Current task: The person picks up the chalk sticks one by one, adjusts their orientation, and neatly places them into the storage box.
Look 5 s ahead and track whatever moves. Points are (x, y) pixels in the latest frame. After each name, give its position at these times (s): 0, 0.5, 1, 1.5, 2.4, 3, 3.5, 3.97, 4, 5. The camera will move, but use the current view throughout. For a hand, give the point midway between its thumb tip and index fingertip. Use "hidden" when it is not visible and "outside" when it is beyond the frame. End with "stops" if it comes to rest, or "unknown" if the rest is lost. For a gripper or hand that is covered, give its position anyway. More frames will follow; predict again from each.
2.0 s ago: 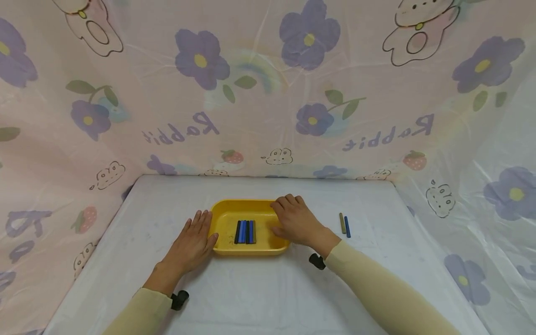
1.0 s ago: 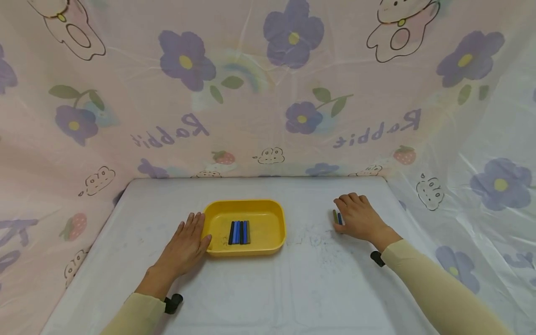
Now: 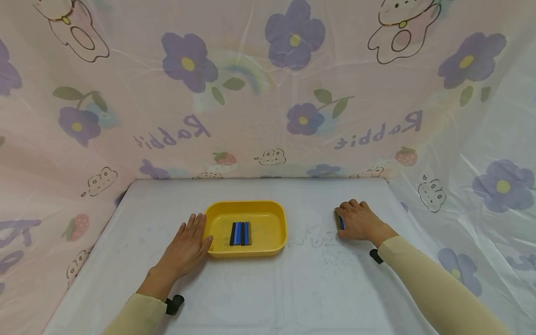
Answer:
olive-green chalk stick: (338, 221) (338, 221) (337, 219) (327, 213) (304, 210) (283, 211) (264, 218) (256, 226) (256, 226) (252, 232)
right hand: (341, 222) (340, 222) (339, 220) (332, 215) (308, 210) (286, 213) (268, 221) (258, 229) (258, 229) (255, 235)

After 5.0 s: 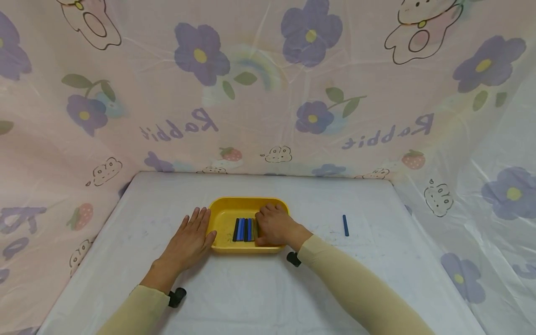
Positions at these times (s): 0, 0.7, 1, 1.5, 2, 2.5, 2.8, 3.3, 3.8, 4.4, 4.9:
right hand: (259, 233) (258, 234) (258, 234) (258, 234) (255, 232) (265, 221) (286, 214) (337, 212) (351, 222) (352, 225) (350, 226)

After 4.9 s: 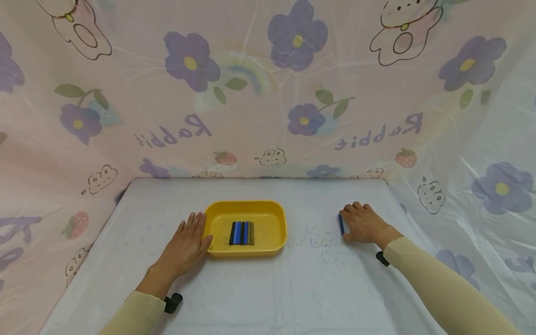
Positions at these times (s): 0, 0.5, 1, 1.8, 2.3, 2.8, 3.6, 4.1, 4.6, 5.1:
blue chalk stick: (342, 224) (341, 224) (331, 212) (298, 208) (271, 214) (261, 225) (257, 234) stops
right hand: (345, 226) (344, 226) (336, 215) (303, 211) (276, 217) (264, 228) (261, 238) stops

